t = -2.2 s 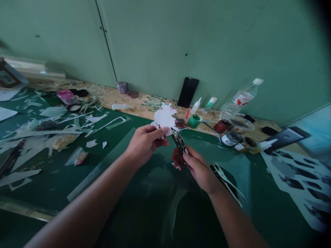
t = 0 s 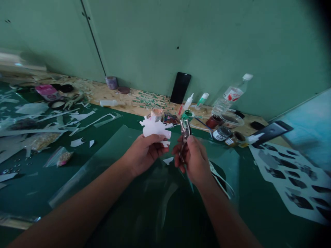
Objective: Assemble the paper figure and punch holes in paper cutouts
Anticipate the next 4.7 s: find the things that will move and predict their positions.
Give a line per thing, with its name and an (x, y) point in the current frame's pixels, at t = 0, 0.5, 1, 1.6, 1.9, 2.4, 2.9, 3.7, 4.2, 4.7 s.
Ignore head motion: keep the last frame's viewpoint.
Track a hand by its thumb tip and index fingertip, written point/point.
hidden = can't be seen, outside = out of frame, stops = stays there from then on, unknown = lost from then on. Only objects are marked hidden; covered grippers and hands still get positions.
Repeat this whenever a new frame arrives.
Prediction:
paper figure cutout, colorful with white back: (156, 129) (149, 126) (148, 126) (149, 127) (151, 127) (152, 128) (154, 129) (155, 131) (156, 131) (151, 128)
metal hole punch pliers: (185, 137) (176, 144) (179, 144) (181, 142) (187, 141) (190, 143) (191, 143) (186, 143) (184, 142) (181, 145)
left hand: (166, 136)/(166, 134) (161, 132)/(160, 132) (160, 133)/(158, 132) (160, 134)/(158, 134) (162, 136)/(160, 136) (161, 136)/(160, 138) (162, 138)/(163, 138) (166, 139)/(164, 138) (165, 140)/(164, 138) (161, 136)/(159, 135)
right hand: (189, 135)/(179, 141) (179, 139)/(172, 154) (183, 137)/(172, 155) (190, 134)/(179, 154) (198, 132)/(181, 150) (201, 130)/(185, 152) (198, 135)/(190, 153) (194, 134)/(183, 157) (192, 134)/(182, 157) (187, 135)/(176, 160)

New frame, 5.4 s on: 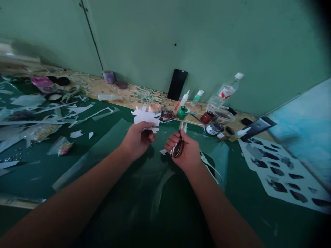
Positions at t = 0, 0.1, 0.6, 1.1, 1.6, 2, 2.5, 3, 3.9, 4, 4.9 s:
paper figure cutout, colorful with white back: (146, 118) (146, 118) (149, 120) (152, 122) (155, 123) (154, 124) (154, 125) (155, 127) (154, 126) (154, 126) (159, 121)
metal hole punch pliers: (180, 139) (184, 139) (186, 135) (181, 135) (177, 138) (176, 139) (175, 140) (173, 142) (174, 141) stops
left hand: (154, 125)/(152, 125) (155, 125)/(153, 126) (157, 127)/(155, 127) (162, 128)/(159, 128) (165, 130)/(162, 131) (165, 131)/(162, 131) (164, 132)/(162, 135) (164, 135)/(159, 142) (165, 134)/(161, 140) (165, 134)/(161, 140) (168, 133)/(165, 138)
right hand: (180, 126)/(180, 136) (183, 125)/(183, 139) (174, 135)/(183, 146) (168, 139)/(177, 147) (170, 140)/(178, 148) (170, 140)/(177, 149) (170, 141)/(176, 149) (170, 142)/(172, 148) (170, 143)/(173, 150) (170, 143)/(173, 149) (166, 142)/(173, 150)

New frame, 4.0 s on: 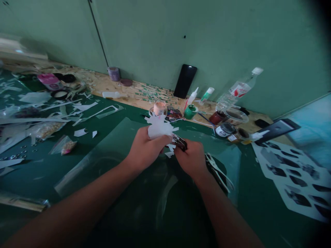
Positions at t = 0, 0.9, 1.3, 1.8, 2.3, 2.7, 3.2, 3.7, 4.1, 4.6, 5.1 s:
paper figure cutout, colorful with white back: (160, 127) (167, 122) (185, 117) (185, 117) (183, 121) (186, 121) (168, 124) (165, 124) (165, 125) (156, 118) (164, 125)
left hand: (172, 136)/(167, 143) (177, 137)/(173, 142) (184, 146)/(188, 146) (180, 146)/(187, 152) (181, 148)/(187, 156) (183, 148)/(189, 155) (180, 144)/(181, 132) (175, 134)/(175, 141) (175, 134)/(174, 142) (167, 127)/(169, 130) (176, 134)/(178, 134)
right hand: (176, 146)/(180, 153) (173, 145)/(180, 154) (169, 147)/(179, 157) (167, 157)/(181, 166) (165, 162)/(177, 167) (166, 162)/(178, 167) (175, 144)/(181, 152) (173, 147)/(171, 154) (170, 148)/(169, 155) (175, 143)/(178, 150) (182, 139)/(184, 144)

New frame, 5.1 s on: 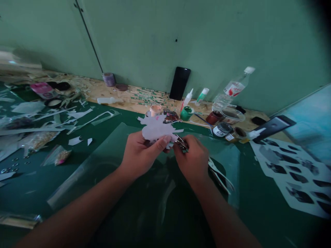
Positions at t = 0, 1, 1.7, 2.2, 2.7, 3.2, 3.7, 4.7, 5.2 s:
paper figure cutout, colorful with white back: (158, 130) (156, 132) (157, 138) (159, 138) (159, 136) (162, 132) (163, 127) (177, 123) (179, 125)
metal hole punch pliers: (183, 145) (180, 145) (179, 146) (179, 147) (179, 146) (179, 147) (178, 146) (178, 149) (175, 153)
left hand: (170, 139)/(172, 139) (171, 141)/(172, 142) (173, 143)/(173, 146) (172, 145)/(173, 144) (174, 144)/(173, 143) (171, 144)/(170, 143) (171, 141)/(167, 142) (174, 142)/(183, 144) (177, 151)/(184, 159)
right hand: (178, 143)/(180, 147) (179, 144)/(180, 147) (176, 145)/(178, 148) (175, 147)/(177, 149) (175, 144)/(178, 149) (176, 143)/(178, 150) (175, 146)/(179, 157) (162, 155)/(174, 160) (162, 168)/(177, 171)

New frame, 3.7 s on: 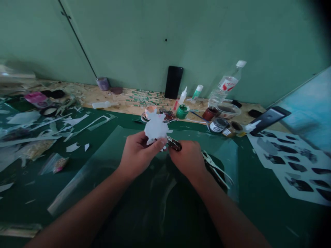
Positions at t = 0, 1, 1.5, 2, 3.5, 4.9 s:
paper figure cutout, colorful with white back: (157, 127) (170, 122) (172, 125) (164, 123) (155, 131) (158, 145)
metal hole punch pliers: (175, 145) (174, 148) (170, 152) (172, 145) (180, 139) (191, 136)
left hand: (165, 140)/(162, 142) (168, 141)/(178, 143) (171, 151)/(179, 157) (169, 148)/(173, 134) (163, 133)/(161, 139) (166, 137)/(164, 140)
right hand: (172, 145)/(176, 156) (158, 155)/(171, 159) (158, 168)/(174, 170) (164, 152)/(169, 159) (163, 141)/(164, 151) (174, 135)/(173, 135)

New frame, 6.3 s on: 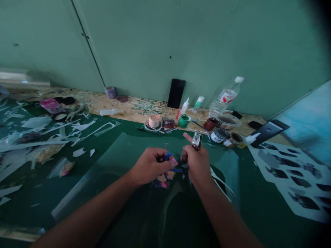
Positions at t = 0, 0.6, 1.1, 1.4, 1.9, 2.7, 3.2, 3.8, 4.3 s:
paper figure cutout, colorful with white back: (166, 172) (168, 176) (169, 174) (166, 173) (159, 167) (148, 144) (137, 134) (131, 131) (131, 131)
metal hole punch pliers: (196, 143) (191, 143) (185, 144) (180, 144) (176, 146) (179, 147) (172, 152) hidden hidden
left hand: (178, 162)/(172, 166) (180, 170)/(174, 174) (180, 166)/(175, 170) (178, 164)/(174, 170) (171, 156)/(168, 160) (153, 133)/(151, 137) (137, 124)/(137, 127) (126, 122)/(127, 124) (129, 122)/(129, 124)
right hand: (184, 145)/(182, 141) (179, 144)/(181, 143) (176, 148)/(181, 136) (180, 148)/(183, 135) (178, 147)/(182, 136) (179, 154)/(175, 149) (165, 144)/(160, 139) (153, 129)/(151, 127) (161, 128)/(154, 123)

